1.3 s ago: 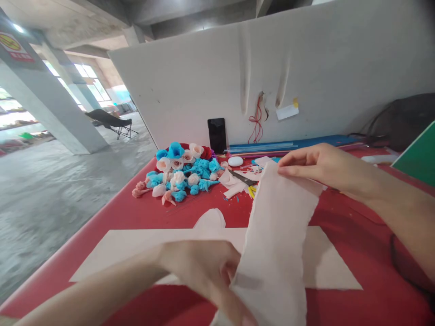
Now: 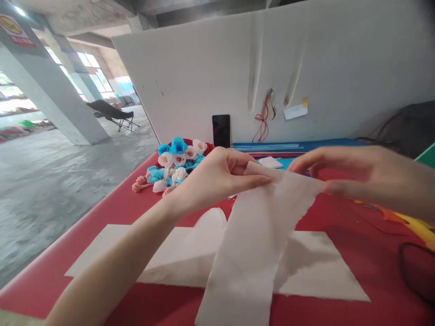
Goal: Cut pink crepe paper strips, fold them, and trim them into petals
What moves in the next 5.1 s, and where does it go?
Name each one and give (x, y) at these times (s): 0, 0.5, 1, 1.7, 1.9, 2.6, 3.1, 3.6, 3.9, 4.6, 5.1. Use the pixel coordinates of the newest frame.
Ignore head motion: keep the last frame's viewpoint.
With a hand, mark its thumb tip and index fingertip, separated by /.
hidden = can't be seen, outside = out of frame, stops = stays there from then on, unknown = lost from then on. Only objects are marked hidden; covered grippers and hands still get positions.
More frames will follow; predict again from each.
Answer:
pink crepe paper strip: (253, 243) (283, 244) (290, 244) (303, 248) (288, 241) (278, 247) (270, 226) (272, 201) (267, 231) (268, 282) (270, 280)
left hand: (269, 175)/(263, 183) (269, 182)/(270, 172) (239, 184)/(238, 194) (236, 179)/(236, 190) (241, 159)/(242, 173) (288, 198)/(246, 199) (265, 163)/(248, 182) (267, 194)/(266, 214) (260, 210)/(256, 227) (236, 225)/(254, 236) (252, 323)/(257, 318)
right hand: (304, 179)/(297, 182) (277, 172)/(281, 187) (290, 165)/(291, 183) (302, 171)/(297, 186) (308, 158)/(305, 177) (294, 180)/(299, 199) (286, 168)/(275, 162) (287, 174)/(274, 163) (278, 212)/(265, 199) (290, 240)/(275, 244) (292, 243)/(272, 232)

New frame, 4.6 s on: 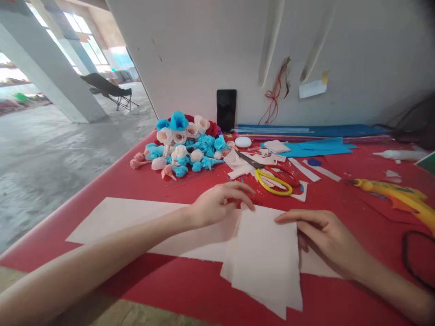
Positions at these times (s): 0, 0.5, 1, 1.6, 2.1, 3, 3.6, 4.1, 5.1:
pink crepe paper strip: (265, 258) (267, 257) (268, 257) (266, 253) (266, 252) (268, 253) (271, 260) stops
left hand: (236, 204)/(254, 216) (247, 294)/(252, 289) (242, 285)/(249, 283) (238, 279)/(244, 279) (235, 278)/(244, 276) (254, 264)/(259, 263) (266, 264)/(276, 237) (265, 261)/(274, 228) (266, 266)/(276, 226)
right hand: (291, 221)/(275, 224) (293, 224)/(272, 213) (295, 225)/(278, 214) (293, 224)/(277, 216) (293, 223)/(277, 217) (289, 222)/(277, 216) (296, 222)/(282, 213) (294, 230)/(278, 224) (298, 234)/(284, 226)

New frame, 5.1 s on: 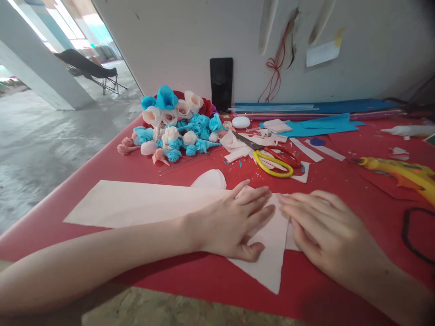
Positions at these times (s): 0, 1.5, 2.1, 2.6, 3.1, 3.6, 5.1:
pink crepe paper strip: (269, 244) (256, 238) (263, 243) (295, 239) (281, 245) (284, 240) (292, 211)
left hand: (263, 247)/(275, 208) (254, 204)/(261, 185) (257, 204)/(266, 195) (232, 200)/(243, 220) (267, 215)/(277, 239) (270, 209)/(278, 238) (284, 210)/(277, 216)
right hand: (299, 216)/(283, 208) (278, 213)/(276, 198) (286, 205)/(280, 221) (293, 191)/(297, 210) (284, 205)/(289, 220) (321, 174)/(331, 195) (313, 150)/(293, 158)

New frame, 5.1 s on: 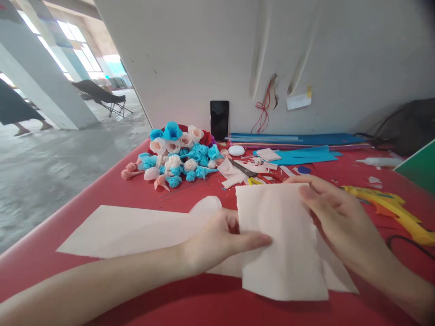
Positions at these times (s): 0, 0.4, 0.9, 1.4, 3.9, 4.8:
pink crepe paper strip: (281, 241) (266, 210) (285, 236) (282, 254) (282, 261) (277, 259)
left hand: (274, 241)/(269, 246) (257, 208)/(252, 220) (241, 212)/(263, 224) (239, 221)/(260, 251) (278, 308)/(278, 270) (235, 197)/(247, 200)
right hand: (293, 188)/(280, 191) (282, 211)/(262, 196) (302, 203)/(299, 218) (304, 218)/(309, 244) (316, 264)/(306, 272) unknown

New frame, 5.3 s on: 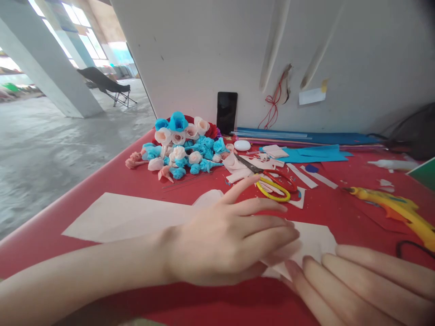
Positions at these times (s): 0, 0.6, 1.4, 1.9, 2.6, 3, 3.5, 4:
pink crepe paper strip: (284, 255) (281, 236) (314, 232) (283, 213) (273, 256) (262, 248) (262, 254) (287, 224)
left hand: (279, 254)/(295, 238) (254, 212)/(273, 215) (270, 223)/(271, 218) (271, 241)/(260, 242) (259, 217)/(264, 197) (244, 210)/(253, 228) (260, 233)/(265, 245) (233, 205)/(219, 222)
right hand: (321, 283)/(288, 281) (295, 266)/(284, 244) (302, 225)/(293, 223) (295, 210)/(303, 232) (276, 232)/(270, 236) (299, 260)/(313, 293) (276, 228)/(278, 255) (298, 214)/(303, 233)

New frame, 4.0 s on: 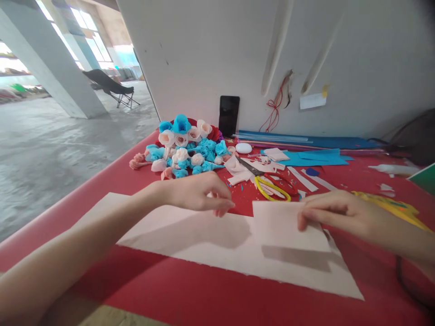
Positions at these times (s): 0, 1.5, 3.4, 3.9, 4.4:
pink crepe paper strip: (287, 226) (229, 177) stops
long pink crepe paper strip: (214, 240) (215, 231) (208, 234) stops
left hand: (234, 206)/(221, 223) (178, 227)/(192, 235) (203, 229)/(214, 231) (203, 229)/(214, 230) (203, 230)/(217, 228)
right hand: (298, 217)/(303, 235) (312, 263)/(280, 242) unknown

